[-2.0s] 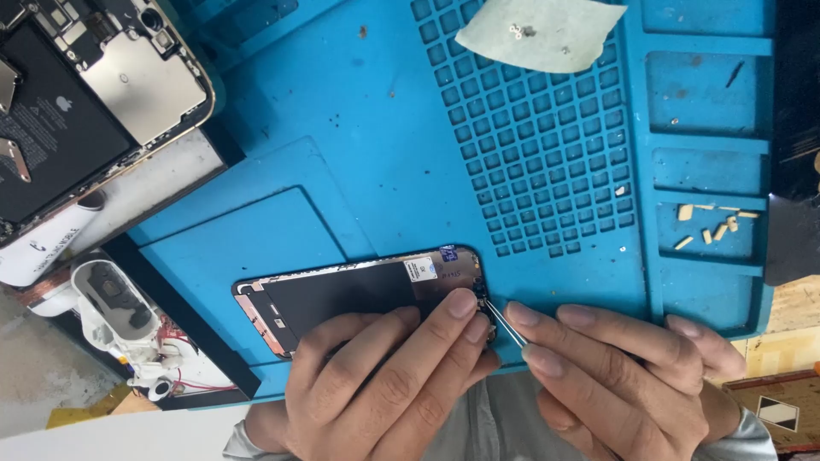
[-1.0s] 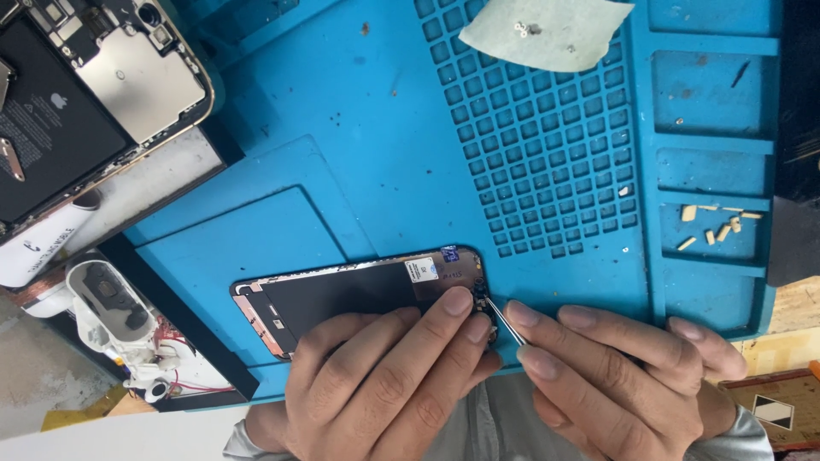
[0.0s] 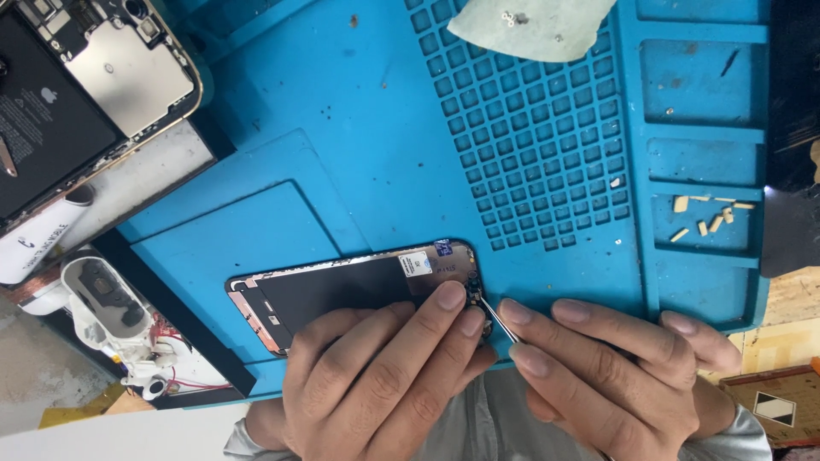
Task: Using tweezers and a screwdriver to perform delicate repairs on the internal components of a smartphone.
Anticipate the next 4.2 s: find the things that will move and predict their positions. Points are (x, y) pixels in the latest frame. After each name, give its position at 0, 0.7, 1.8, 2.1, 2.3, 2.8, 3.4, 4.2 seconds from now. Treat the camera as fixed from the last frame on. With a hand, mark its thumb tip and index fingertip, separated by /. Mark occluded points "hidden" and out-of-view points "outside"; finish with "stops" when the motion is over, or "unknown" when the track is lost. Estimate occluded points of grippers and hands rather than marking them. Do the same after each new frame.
right hand: (536, 413)/(520, 357) (538, 405)/(518, 351) (546, 406)/(526, 347) (545, 398)/(521, 348) (546, 404)/(527, 349) (546, 406)/(527, 347) (536, 401)/(525, 354) (531, 392)/(519, 353)

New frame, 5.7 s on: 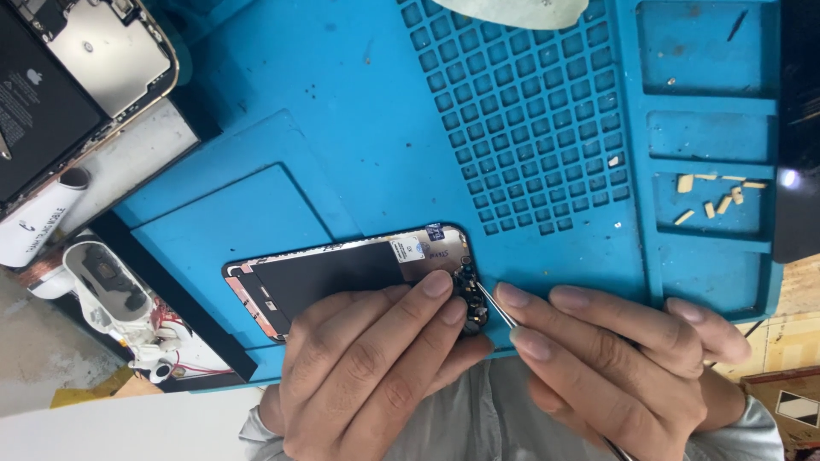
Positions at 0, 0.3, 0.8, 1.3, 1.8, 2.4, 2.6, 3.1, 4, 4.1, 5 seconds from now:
metal tweezers: (512, 323) (516, 350) (519, 344) (520, 345) (521, 347) (522, 347) (523, 345) (520, 340) (522, 342) stops
left hand: (483, 328)/(458, 303) (485, 335)/(456, 307) (490, 336)/(466, 309) (491, 335)/(465, 307) (487, 348)/(463, 318) (489, 348)/(464, 314) (491, 347)/(464, 315) (494, 347)/(470, 316) (494, 349)/(473, 319) (495, 350)/(473, 320) (494, 360)/(487, 329)
right hand: (543, 394)/(523, 336) (552, 419)/(535, 365) (555, 400)/(533, 357) (558, 414)/(535, 361) (551, 404)/(531, 360) (557, 414)/(533, 364) (552, 411)/(533, 359) (552, 395)/(532, 353) (551, 391)/(533, 356) (553, 400)/(532, 355) (560, 409)/(542, 358)

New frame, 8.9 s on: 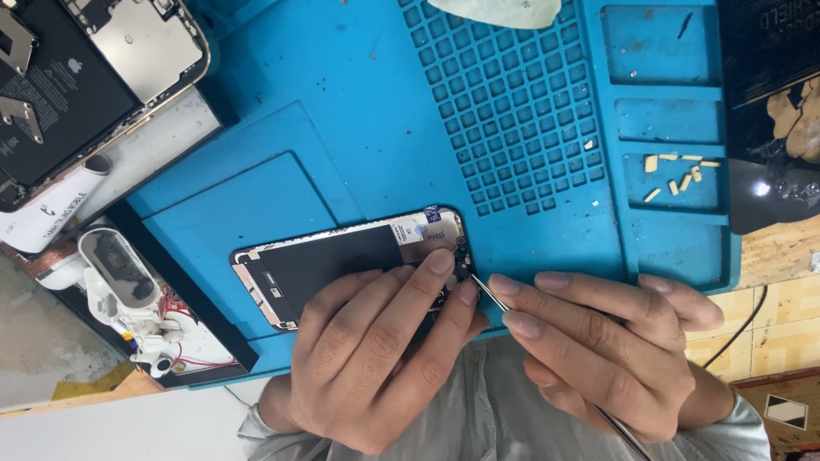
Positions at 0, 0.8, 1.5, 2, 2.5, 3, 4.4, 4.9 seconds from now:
right hand: (537, 361)/(524, 320) (534, 365)/(522, 322) (535, 365)/(510, 322) (533, 359)/(511, 318) (535, 360)/(512, 317) (529, 357)/(514, 316) (521, 368)/(506, 323) (510, 373)/(500, 326)

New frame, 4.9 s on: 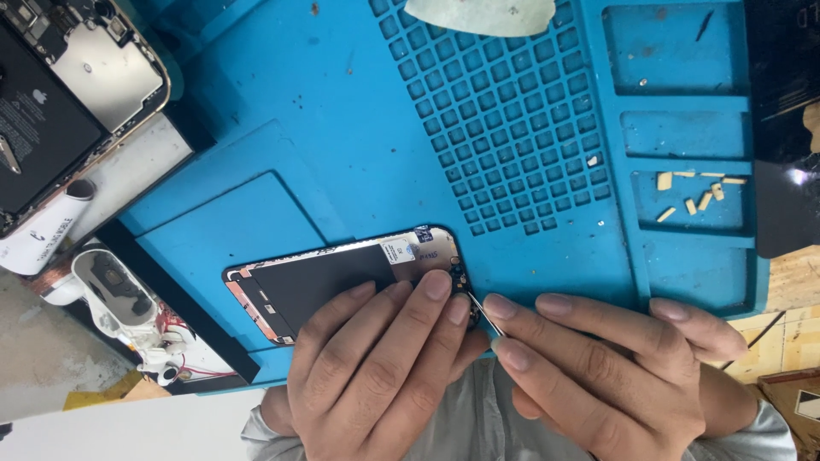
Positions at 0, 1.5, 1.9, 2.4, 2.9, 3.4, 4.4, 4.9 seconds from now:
metal tweezers: (498, 333) (503, 340) (499, 336) (500, 333) (498, 334) (501, 333) (509, 337) (545, 386)
right hand: (516, 406)/(506, 352) (527, 414)/(511, 357) (526, 410)/(504, 350) (522, 403)/(504, 350) (518, 406)/(503, 348) (525, 405)/(503, 339) (527, 416)/(516, 350) outside/(555, 390)

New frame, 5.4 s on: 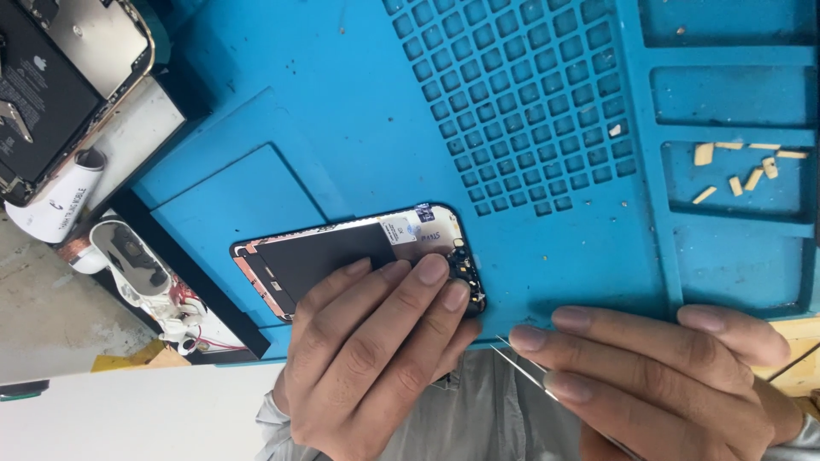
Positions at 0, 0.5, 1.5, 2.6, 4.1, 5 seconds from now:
metal tweezers: (541, 378) (587, 399) (721, 459) (619, 407) (614, 409) (518, 332)
left hand: (470, 314)/(459, 293) (493, 338)/(460, 292) (474, 325)/(448, 298) (491, 335)/(464, 301) (488, 336)/(459, 306) (476, 339)/(456, 301)
right hand: outside/(554, 378) outside/(585, 414) (658, 418)/(664, 401) (569, 379)/(562, 318) (576, 451)/(536, 332) (526, 374)/(527, 345)

